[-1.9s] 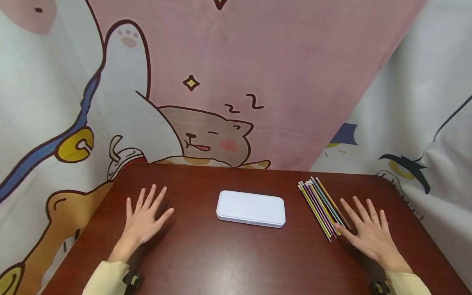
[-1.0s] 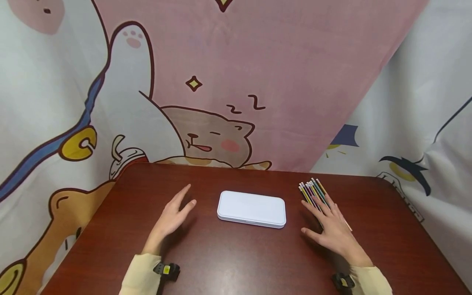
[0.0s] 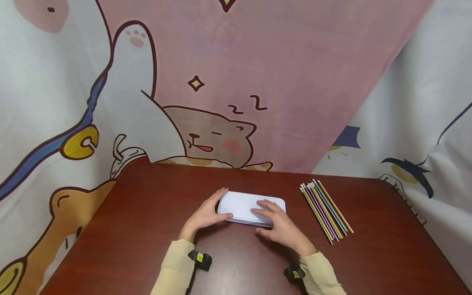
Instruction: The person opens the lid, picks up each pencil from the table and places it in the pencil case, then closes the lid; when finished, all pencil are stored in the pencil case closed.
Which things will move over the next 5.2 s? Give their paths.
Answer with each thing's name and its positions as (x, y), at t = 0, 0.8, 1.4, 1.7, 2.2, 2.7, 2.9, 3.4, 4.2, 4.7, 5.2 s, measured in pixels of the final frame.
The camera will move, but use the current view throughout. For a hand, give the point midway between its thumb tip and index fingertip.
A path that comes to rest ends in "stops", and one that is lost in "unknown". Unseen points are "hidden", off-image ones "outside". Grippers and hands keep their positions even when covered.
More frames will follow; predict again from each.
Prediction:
white pencil case: (251, 209) (250, 205) (247, 205) (247, 204) (246, 203) (247, 203) (248, 204) (248, 205) (247, 200) (246, 195) (246, 192)
left hand: (235, 203) (232, 204) (230, 202) (230, 201) (229, 201) (229, 201) (229, 202) (229, 202) (225, 198) stops
right hand: (259, 221) (255, 214) (254, 209) (254, 208) (253, 207) (266, 204) (278, 204) (282, 206) (284, 180) (284, 173) (282, 172)

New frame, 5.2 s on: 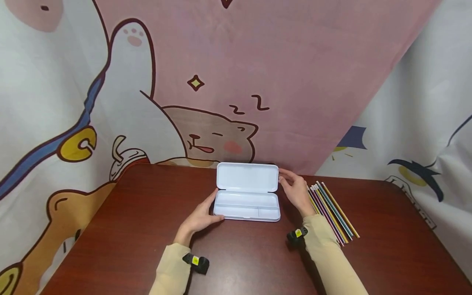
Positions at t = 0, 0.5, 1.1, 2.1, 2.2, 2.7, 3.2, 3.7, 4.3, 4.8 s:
yellow pencil: (341, 210) (341, 210) (341, 210) (341, 210) (341, 210) (341, 210) (341, 210) (339, 208) (335, 202) (337, 201)
right hand: (285, 174) (287, 180) (303, 185) (335, 198) (338, 199) (351, 207) (353, 215) (352, 216) (355, 216) (358, 213)

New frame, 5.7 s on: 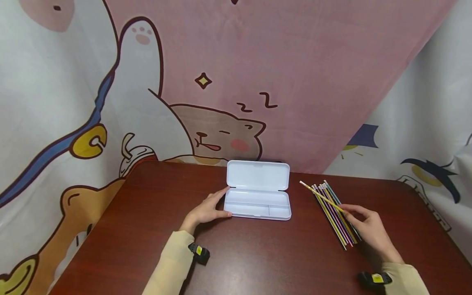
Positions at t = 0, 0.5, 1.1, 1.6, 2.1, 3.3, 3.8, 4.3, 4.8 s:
yellow pencil: (324, 198) (305, 197) (286, 194) (270, 191) (258, 193) (257, 201) stops
right hand: (348, 210) (329, 206) (307, 200) (291, 196) (280, 196) (279, 199) (289, 200) (305, 201) (326, 203)

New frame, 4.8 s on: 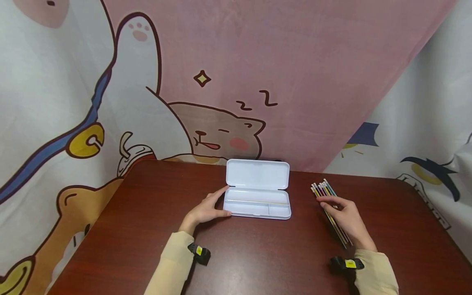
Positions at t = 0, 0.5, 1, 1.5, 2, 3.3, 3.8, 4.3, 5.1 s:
green pencil: (332, 191) (332, 191) (344, 207) (340, 203) (340, 203) (323, 201) (308, 205) (293, 206) (267, 200)
right hand: (326, 202) (350, 204) (356, 212) (355, 214) (355, 213) (343, 204) (326, 206) (309, 206) (285, 199)

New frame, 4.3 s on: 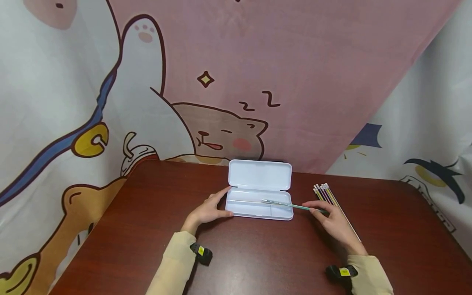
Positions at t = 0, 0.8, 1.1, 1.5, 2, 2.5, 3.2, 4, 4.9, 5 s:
green pencil: (296, 206) (270, 200) (264, 200) (261, 200) stops
right hand: (312, 207) (288, 200) (280, 200) (277, 199) (281, 199) (289, 202) (311, 208) (339, 213) (352, 216) (352, 216)

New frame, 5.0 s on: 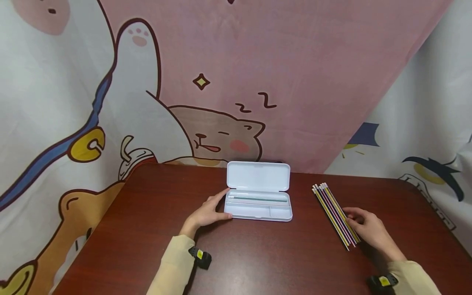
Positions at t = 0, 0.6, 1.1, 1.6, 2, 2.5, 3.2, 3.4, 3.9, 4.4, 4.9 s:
dark gray pencil: (343, 212) (341, 210) (341, 210) (343, 210) (332, 208) (313, 209) (274, 201) (263, 199) (258, 201) stops
right hand: (351, 215) (350, 214) (352, 214) (355, 213) (346, 212) (327, 212) (293, 202) (285, 200) (274, 201) (274, 200) (301, 204)

